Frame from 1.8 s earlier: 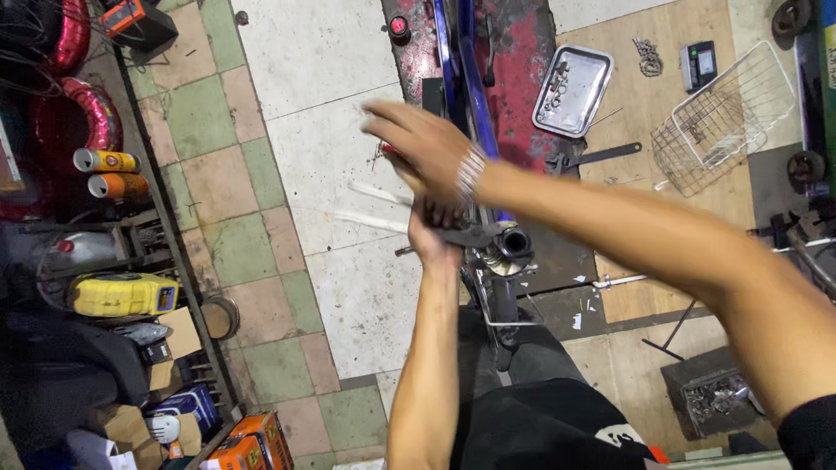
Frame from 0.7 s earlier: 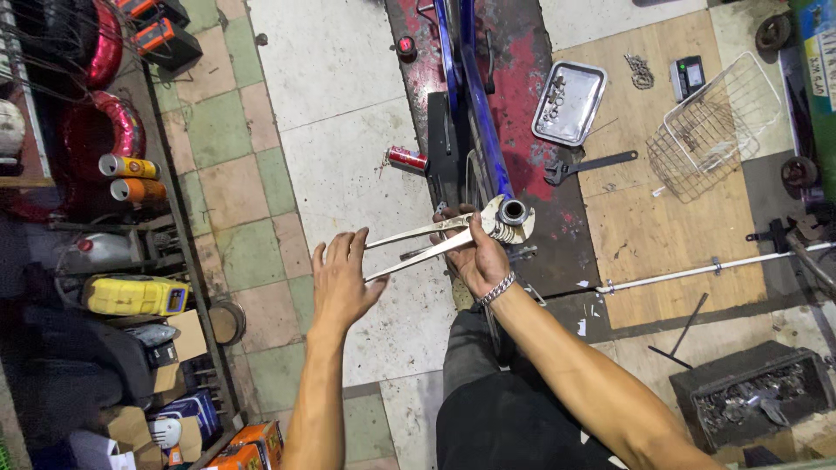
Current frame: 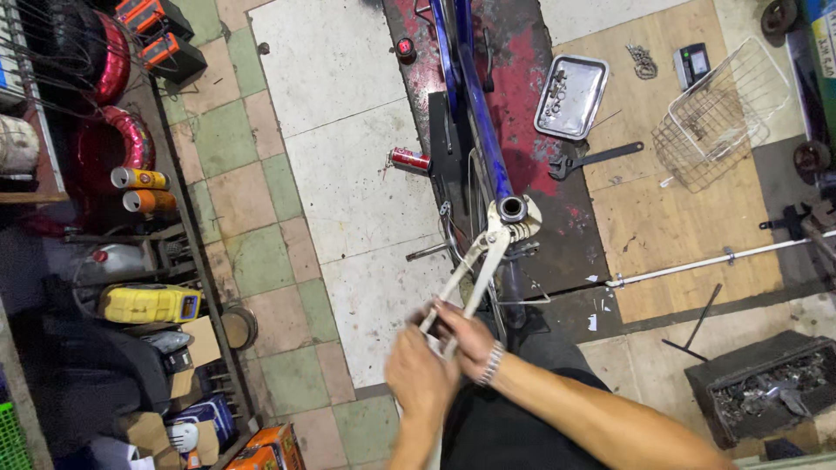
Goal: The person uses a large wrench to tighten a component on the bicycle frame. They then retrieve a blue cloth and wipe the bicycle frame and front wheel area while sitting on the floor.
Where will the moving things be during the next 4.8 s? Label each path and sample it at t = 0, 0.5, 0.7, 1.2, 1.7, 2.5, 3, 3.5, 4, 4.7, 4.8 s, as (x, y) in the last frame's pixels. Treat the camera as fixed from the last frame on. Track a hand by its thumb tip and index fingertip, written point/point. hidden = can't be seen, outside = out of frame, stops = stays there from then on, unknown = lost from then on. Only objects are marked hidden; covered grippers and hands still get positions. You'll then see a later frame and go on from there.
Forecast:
large silver tongue-and-groove pliers: (481, 265) (557, 255) (527, 275) (474, 266) (473, 271) (559, 241) (482, 277) (474, 265) (552, 249) (444, 255) (461, 262)
left hand: (448, 337)/(421, 328) (526, 297)/(514, 288) (517, 241)/(522, 241) (485, 235)/(491, 233) (486, 238)/(491, 234) (535, 226)/(533, 224) (494, 238)/(499, 239) (487, 229)/(488, 232) (522, 224)/(530, 230) (470, 226)/(474, 228) (478, 234)/(479, 237)
right hand: (436, 306)/(426, 307) (592, 299)/(579, 322) (535, 327)/(510, 327) (426, 307)/(420, 299) (417, 300)/(406, 294) (613, 271)/(614, 288) (447, 325)/(439, 312) (428, 290)/(418, 293) (585, 281)/(577, 304) (401, 276)/(390, 272) (420, 293)/(418, 304)

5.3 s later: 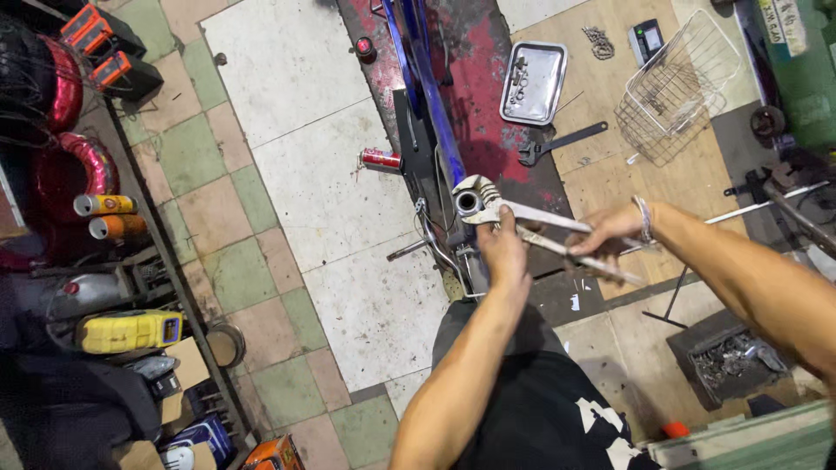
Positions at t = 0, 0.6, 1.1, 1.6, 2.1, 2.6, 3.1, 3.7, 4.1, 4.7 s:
large silver tongue-and-groove pliers: (533, 227) (420, 252) (533, 245) (460, 260) (451, 259) (532, 235) (421, 252) (499, 255) (522, 251) (430, 254)
left hand: (508, 205)/(510, 203) (450, 224)/(455, 225) (510, 216)/(507, 215) (476, 222)/(478, 223) (474, 220)/(470, 227) (511, 207)/(507, 209) (455, 240)/(453, 231) (495, 238)/(492, 235) (484, 224)/(493, 219) (451, 216)/(453, 217)
right hand: (576, 251)/(581, 266) (365, 266)/(359, 269) (560, 291)/(578, 295) (435, 302)/(425, 302) (418, 292)/(409, 297) (562, 262)/(567, 276) (372, 277)/(367, 265) (507, 305)/(529, 313) (543, 291)/(543, 307) (382, 269)/(370, 268)

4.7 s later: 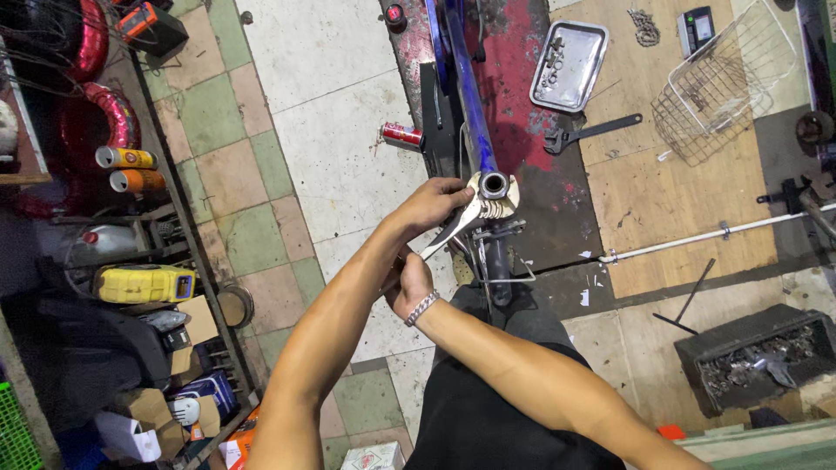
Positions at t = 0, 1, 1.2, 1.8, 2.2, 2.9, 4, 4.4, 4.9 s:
large silver tongue-and-groove pliers: (447, 232) (547, 227) (487, 252) (433, 224) (430, 227) (441, 225) (571, 228) (564, 215) (581, 145)
left hand: (473, 193)/(473, 194) (511, 201)/(523, 205) (481, 204)/(483, 205) (461, 190)/(466, 199) (460, 194)/(465, 200) (466, 193)/(467, 196) (572, 257)/(587, 223) (579, 245)/(589, 211) (529, 143)/(504, 106)
right hand: (395, 245)/(383, 242) (571, 276)/(569, 286) (464, 298)/(454, 295) (378, 231)/(368, 225) (368, 233)/(358, 225) (388, 230)/(375, 232) (708, 208)/(618, 235) (711, 235)/(684, 226) (670, 53)/(667, 70)

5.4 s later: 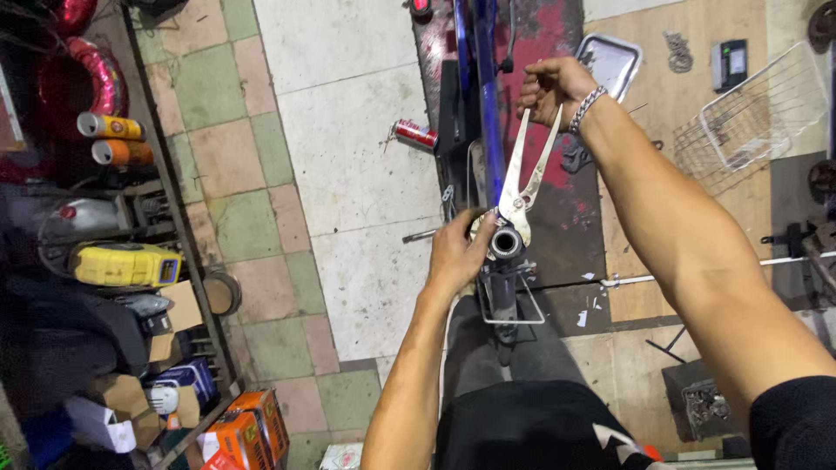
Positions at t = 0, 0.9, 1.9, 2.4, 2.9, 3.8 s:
large silver tongue-and-groove pliers: (524, 181) (484, 207) (467, 300) (464, 297) (460, 296) (571, 309)
left hand: (492, 220)/(483, 213) (510, 234)/(513, 249) (480, 293)/(489, 295) (501, 289)/(497, 294) (496, 289)/(484, 300) (569, 281)/(576, 297)
right hand: (528, 67)/(540, 75) (395, 138)/(416, 133) (420, 398)/(424, 386) (462, 372)/(463, 360) (400, 322)/(395, 336) (603, 366)/(611, 394)

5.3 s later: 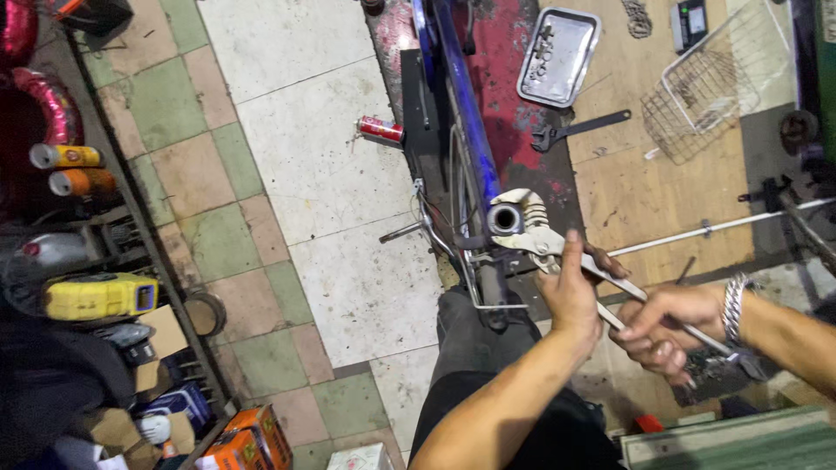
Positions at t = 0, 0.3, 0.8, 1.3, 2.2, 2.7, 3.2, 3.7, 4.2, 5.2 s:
large silver tongue-and-groove pliers: (585, 277) (545, 309) (430, 273) (502, 298) (453, 282) (470, 285) (543, 286) (560, 276) (564, 222) (486, 183)
left hand: (570, 239)/(577, 254) (553, 272)/(552, 284) (463, 272)/(453, 278) (526, 271)/(517, 282) (488, 269)/(477, 280) (506, 264)/(490, 276) (557, 281)/(567, 289) (571, 252)/(575, 274) (583, 234)/(593, 230) (487, 125)/(486, 143)
right hand: (620, 342)/(640, 346) (556, 365)/(544, 380) (368, 288)/(362, 300) (480, 367)/(491, 382) (401, 312)/(388, 312) (424, 327)/(425, 342) (548, 343)/(570, 360) (674, 389)/(656, 345) (752, 209)/(718, 219) (397, 90)/(413, 101)

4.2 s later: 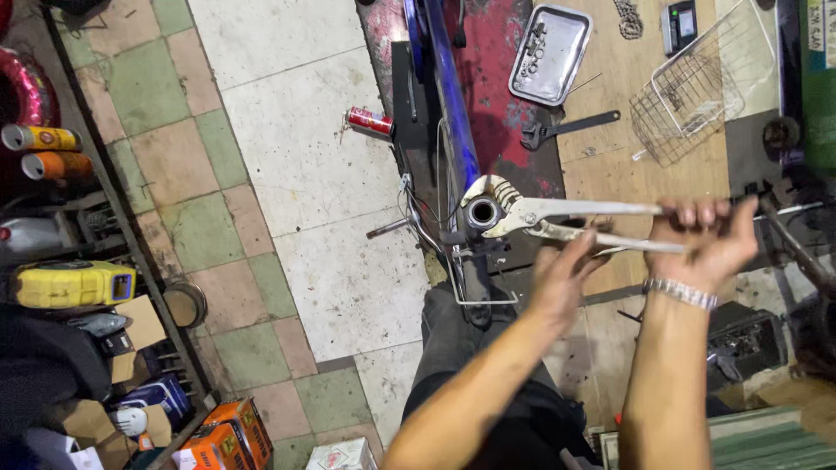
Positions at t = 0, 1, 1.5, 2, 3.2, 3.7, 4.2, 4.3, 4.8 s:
large silver tongue-and-groove pliers: (564, 221) (481, 181) (422, 220) (453, 270) (546, 259) (576, 240) (576, 216) (581, 209) (527, 117)
left hand: (585, 235)/(595, 230) (482, 120)/(481, 139) (385, 192)/(404, 210) (366, 277)/(399, 275) (561, 317)/(554, 290) (662, 272)/(652, 256) (664, 237)/(655, 224) (672, 217)/(671, 194) (472, 174)/(467, 166)
right hand: (761, 205)/(726, 216) (384, 84)/(402, 95) (316, 234)/(313, 215) (396, 368)/(383, 355) (590, 346)/(607, 352) (688, 276)/(663, 271) (774, 241)/(738, 250) (783, 208)/(751, 220) outside

